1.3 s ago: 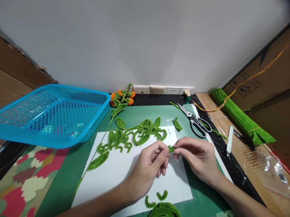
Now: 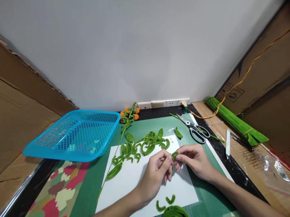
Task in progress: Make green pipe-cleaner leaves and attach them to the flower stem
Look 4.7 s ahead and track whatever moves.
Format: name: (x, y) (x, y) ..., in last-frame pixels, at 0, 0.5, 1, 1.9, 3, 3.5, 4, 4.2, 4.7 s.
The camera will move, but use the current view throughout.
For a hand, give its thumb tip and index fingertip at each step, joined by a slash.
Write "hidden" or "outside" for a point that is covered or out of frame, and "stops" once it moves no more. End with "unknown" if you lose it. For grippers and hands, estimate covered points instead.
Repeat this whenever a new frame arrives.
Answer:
left hand: (173, 156)/(173, 167) (173, 156)/(173, 167) (173, 158)/(174, 169) (172, 155)/(172, 165) (171, 155)/(171, 158) (175, 158)/(175, 160) (173, 156)/(173, 159) (173, 157)/(172, 160) (175, 160)/(173, 163)
right hand: (175, 157)/(175, 160) (176, 157)/(174, 154) (177, 156)/(176, 155) (179, 159)/(176, 158) (177, 162)/(172, 160) (179, 161)/(173, 157) (182, 157)/(179, 154) (181, 158)/(177, 158) (177, 158)/(173, 150)

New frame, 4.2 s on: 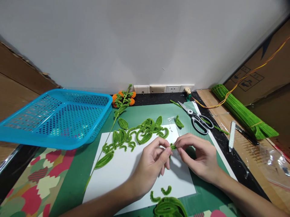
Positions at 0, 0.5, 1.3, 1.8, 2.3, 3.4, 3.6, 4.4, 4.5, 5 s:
right hand: (179, 150)/(176, 150) (176, 149)/(172, 140) (175, 155)/(171, 152) (176, 150)/(173, 150) (175, 149)/(176, 154) (180, 148)/(173, 150) (181, 154)/(173, 153) (182, 150)/(175, 151) (182, 150)/(175, 151) (181, 156)/(174, 156)

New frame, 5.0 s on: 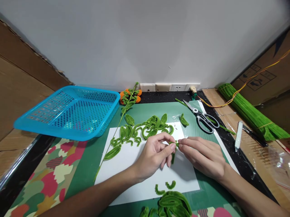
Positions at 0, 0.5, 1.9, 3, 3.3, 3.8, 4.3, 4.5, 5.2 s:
small green pipe-cleaner leaf: (177, 144) (176, 146) (176, 145) (175, 144) (177, 143) (180, 146) (178, 147) (176, 143) (181, 152)
left hand: (177, 145)/(175, 146) (177, 148)/(174, 149) (177, 147)/(174, 152) (175, 153)/(177, 160) (175, 150)/(175, 159) (184, 143)/(177, 149) (176, 154)/(178, 159) (175, 156)/(175, 153) (186, 153)/(178, 160)
right hand: (185, 151)/(178, 150) (180, 147)/(179, 150) (176, 149)/(176, 161) (177, 147)/(178, 151) (177, 143)/(179, 150) (184, 147)/(180, 151) (178, 146)/(178, 152) (178, 143)/(178, 151) (185, 152)/(182, 157)

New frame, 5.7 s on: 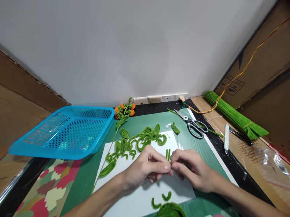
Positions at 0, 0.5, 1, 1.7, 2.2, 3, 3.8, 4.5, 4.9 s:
small green pipe-cleaner leaf: (171, 166) (168, 155) (171, 156) (170, 158) (173, 151) (173, 155) (168, 159) (171, 152) (171, 154)
left hand: (174, 171)/(174, 181) (165, 169)/(167, 163) (173, 151)/(169, 162) (165, 173)/(171, 170) (174, 152)/(172, 160) (173, 153)/(171, 162) (172, 160)/(172, 165) (170, 153)/(170, 161) (171, 154)/(172, 160)
right hand: (173, 168)/(176, 177) (168, 156)/(171, 163) (177, 158)/(174, 163) (169, 157)/(172, 165) (176, 150)/(177, 156) (177, 156)/(176, 161) (175, 161)/(173, 167) (178, 154)/(176, 157) (174, 154)/(176, 161)

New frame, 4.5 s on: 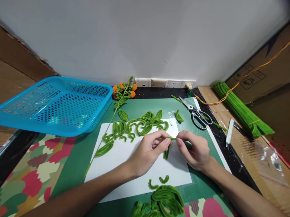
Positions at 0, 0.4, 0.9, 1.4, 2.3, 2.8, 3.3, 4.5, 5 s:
left hand: (172, 139)/(170, 146) (172, 140)/(171, 146) (169, 142)/(170, 148) (169, 148)/(171, 156) (172, 141)/(170, 144) (172, 142)/(170, 146) (171, 140)/(167, 142) (171, 142)/(169, 144) (169, 137)/(168, 129)
right hand: (179, 141)/(177, 144) (174, 141)/(176, 148) (175, 143)/(175, 148) (173, 143)/(175, 148) (176, 140)/(172, 138) (176, 140)/(172, 143) (173, 140)/(173, 144) (171, 142)/(169, 141) (172, 138)/(173, 137)

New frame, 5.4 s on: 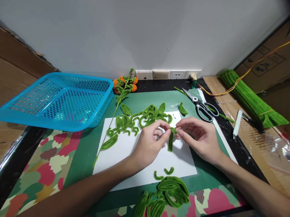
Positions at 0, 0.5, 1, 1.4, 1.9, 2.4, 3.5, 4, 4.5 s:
small green pipe-cleaner leaf: (174, 130) (172, 131) (171, 132) (172, 136) (174, 132) (174, 134) (173, 130) (171, 137) (167, 133)
left hand: (172, 131)/(170, 132) (172, 133)/(170, 136) (172, 137)/(169, 141) (171, 141)/(170, 144) (172, 140)/(174, 144) (172, 140)/(173, 143) (172, 128)/(170, 141) (171, 129)/(168, 141) (169, 129)/(166, 136)
right hand: (178, 132)/(177, 128) (180, 135)/(174, 136) (179, 135)/(174, 135) (177, 136)/(172, 126) (177, 135)/(172, 132) (177, 134)/(172, 132) (176, 133)/(174, 132) (172, 141)/(171, 138) (173, 135)/(167, 135)

